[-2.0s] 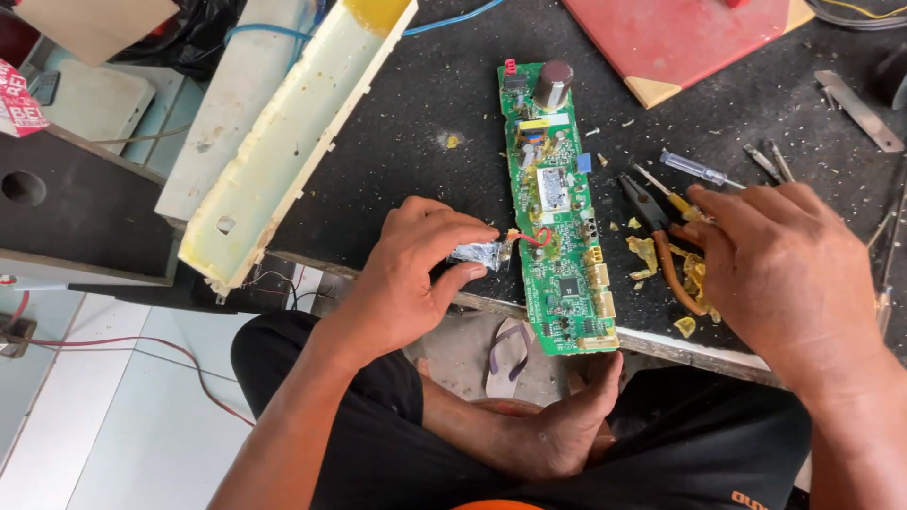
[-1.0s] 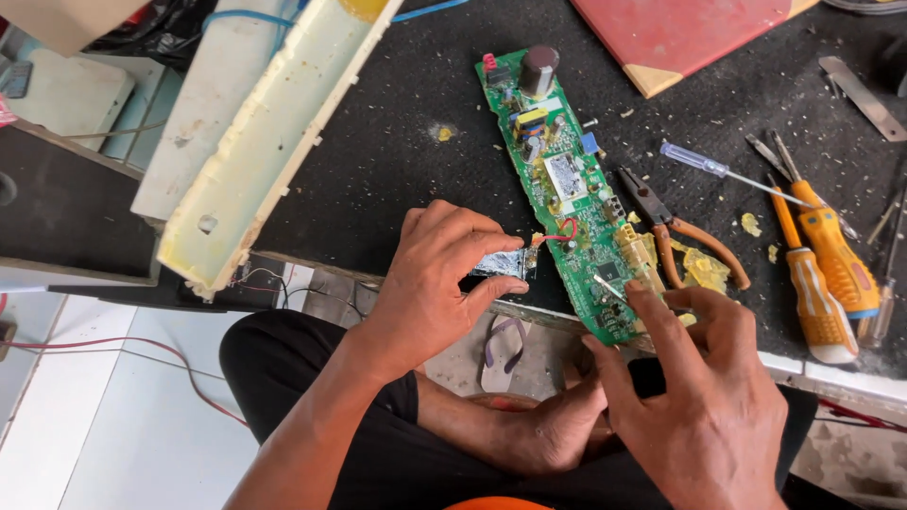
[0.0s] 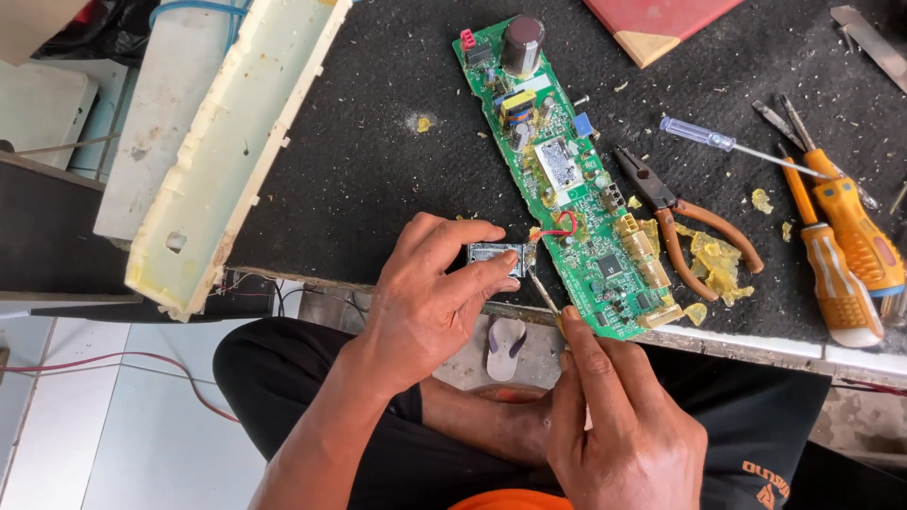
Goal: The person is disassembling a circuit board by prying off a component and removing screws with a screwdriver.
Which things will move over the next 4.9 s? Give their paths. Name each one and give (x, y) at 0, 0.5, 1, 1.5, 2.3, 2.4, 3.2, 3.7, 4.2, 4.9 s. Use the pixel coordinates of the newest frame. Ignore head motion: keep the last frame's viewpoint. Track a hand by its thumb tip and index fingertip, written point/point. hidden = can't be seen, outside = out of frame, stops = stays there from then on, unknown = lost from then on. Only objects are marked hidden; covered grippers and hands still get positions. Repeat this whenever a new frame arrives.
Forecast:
yellow and clear tester screwdriver: (561, 323) (562, 312) (561, 301) (557, 296) (547, 304) (549, 303) (541, 293) (535, 290) (533, 285) (548, 296)
right hand: (581, 352)/(569, 311) (587, 344)/(566, 307) (602, 349)/(563, 301) (586, 338)/(558, 295) (558, 336)/(548, 303) (557, 335)/(551, 301) (558, 328)/(544, 292) (540, 331)/(536, 290) (532, 328)/(537, 286) (560, 336)/(549, 300)

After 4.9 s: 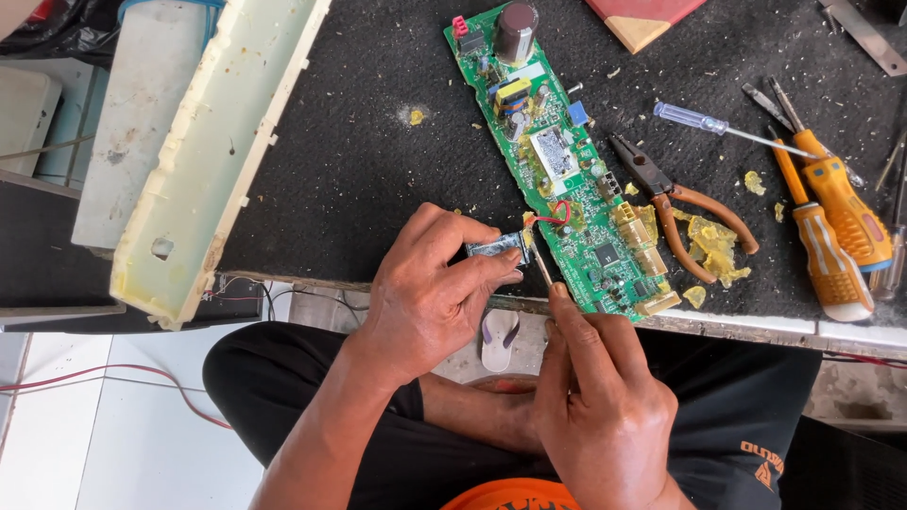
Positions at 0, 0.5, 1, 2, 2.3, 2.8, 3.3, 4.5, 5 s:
yellow and clear tester screwdriver: (553, 288) (546, 283) (552, 290) (536, 221) (540, 222) (545, 228) (595, 343) (587, 336) (579, 329)
right hand: (566, 327)/(554, 291) (556, 321)/(547, 286) (552, 312)/(553, 273) (526, 248)/(518, 214) (552, 236)/(524, 220) (575, 237)/(535, 220) (587, 363)/(583, 334) (587, 346)/(585, 319) (581, 345)/(581, 321)

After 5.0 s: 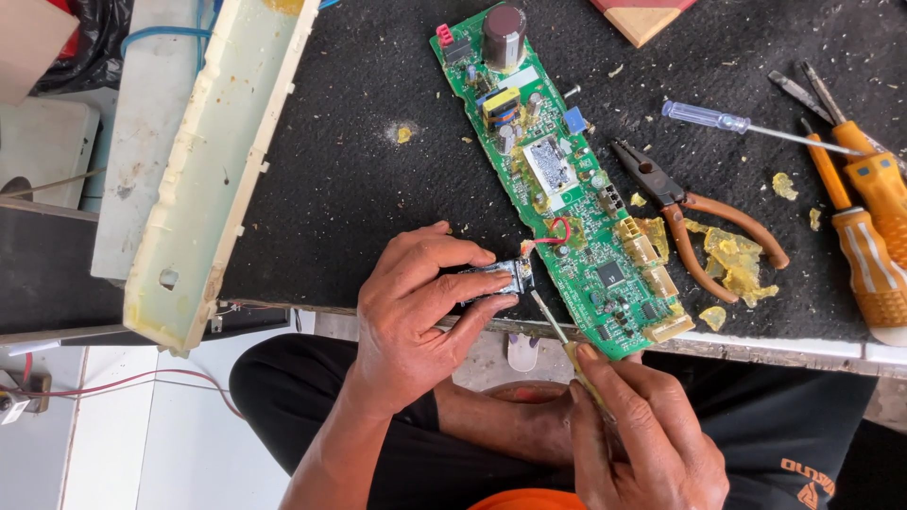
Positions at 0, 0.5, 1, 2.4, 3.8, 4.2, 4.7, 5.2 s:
yellow and clear tester screwdriver: (578, 360) (562, 335) (564, 332) (556, 332) (549, 325) (544, 321) (548, 319) (565, 325)
right hand: (582, 376)/(580, 351) (579, 366)/(572, 337) (578, 358)/(573, 336) (607, 396)/(566, 339) (566, 357)/(542, 332) (563, 362)/(540, 329) (575, 379)/(544, 325) (579, 386)/(554, 326)

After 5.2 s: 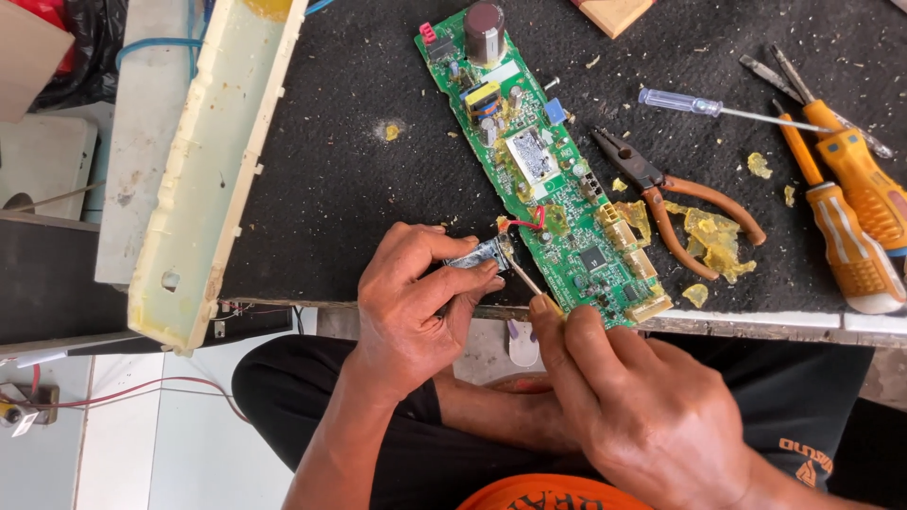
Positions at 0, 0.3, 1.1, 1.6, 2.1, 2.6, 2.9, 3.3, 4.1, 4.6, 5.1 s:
small heatsink module with wires: (479, 256) (477, 257) (477, 257) (478, 257) (476, 255) (476, 255) (474, 257) (465, 250) (445, 234) (443, 197) (444, 198)
yellow and clear tester screwdriver: (550, 303) (556, 295) (529, 301) (531, 293) (522, 288) (529, 297) (538, 300) (583, 328) (603, 321) (576, 371) (561, 371)
left hand: (500, 271)/(493, 276) (496, 270)/(492, 277) (503, 273)/(496, 276) (497, 271)/(493, 276) (496, 271)/(492, 273) (492, 271)/(489, 276) (487, 274)/(488, 275) (470, 258)/(467, 272) (458, 246)/(451, 215) (445, 209)/(440, 153) (446, 210)/(438, 153)
right hand: (565, 361)/(539, 304) (567, 332)/(558, 307) (549, 363)/(531, 306) (558, 350)/(531, 294) (541, 329)/(523, 290) (542, 331)/(528, 303) (555, 332)/(538, 308) (578, 329)/(577, 290) (587, 322)/(587, 291) (547, 360)/(553, 345) (542, 369)/(540, 339)

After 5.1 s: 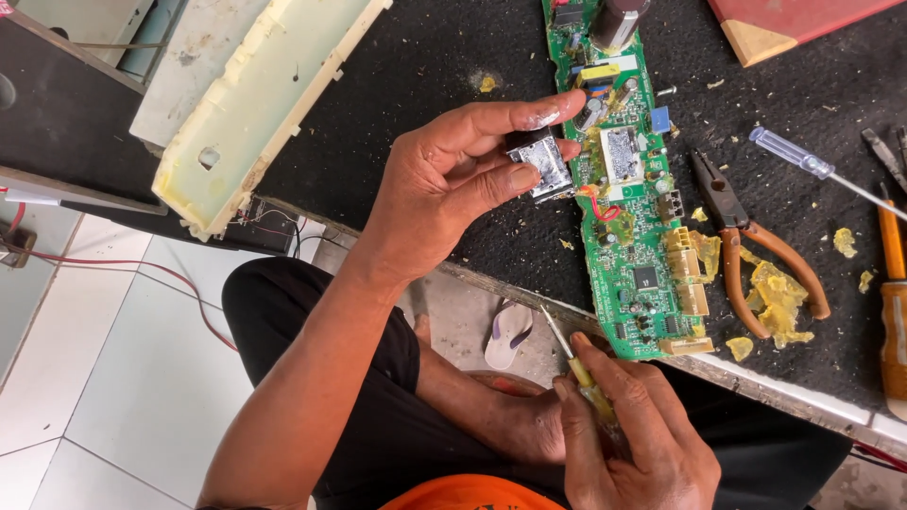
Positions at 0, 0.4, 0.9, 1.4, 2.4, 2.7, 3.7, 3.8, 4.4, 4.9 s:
small heatsink module with wires: (540, 164) (542, 165) (547, 202) (551, 228) (520, 229) stops
yellow and clear tester screwdriver: (585, 380) (575, 384) (595, 378) (618, 381) (802, 306) (678, 236) (639, 218) (639, 218) (623, 205) (620, 222)
left hand: (537, 178)/(553, 115) (536, 175)/(558, 120) (540, 221)/(557, 200) (536, 255)/(548, 235) (531, 255)/(535, 205) (530, 248)/(535, 205) (531, 245)/(538, 200) (532, 244)/(539, 200) (531, 244)/(538, 202) (529, 245)/(522, 208)
right hand: (564, 372)/(575, 342) (556, 381)/(564, 344) (572, 375)/(588, 343) (600, 377)/(608, 346) outside (671, 245)/(718, 192) (652, 225)/(703, 159) (652, 225)/(698, 164) (619, 208)/(671, 117) (612, 227)/(639, 184)

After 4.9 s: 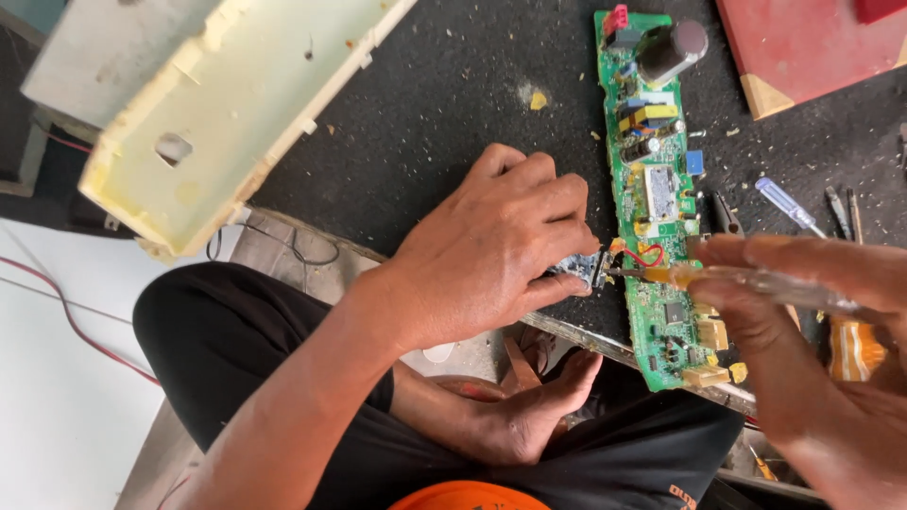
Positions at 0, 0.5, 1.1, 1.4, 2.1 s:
small heatsink module with wires: (578, 268) (589, 253) (597, 251) (598, 252) (596, 264)
yellow and clear tester screwdriver: (716, 279) (668, 253) (639, 302) (633, 293) (885, 194)
left hand: (584, 282)/(584, 245) (589, 275)/(581, 240) (571, 292)/(573, 239) (574, 299)/(576, 243) (611, 294)/(615, 252)
right hand: (711, 285)/(749, 248) (702, 289)/(696, 279) (703, 358)/(672, 323) (715, 358)/(653, 284) outside

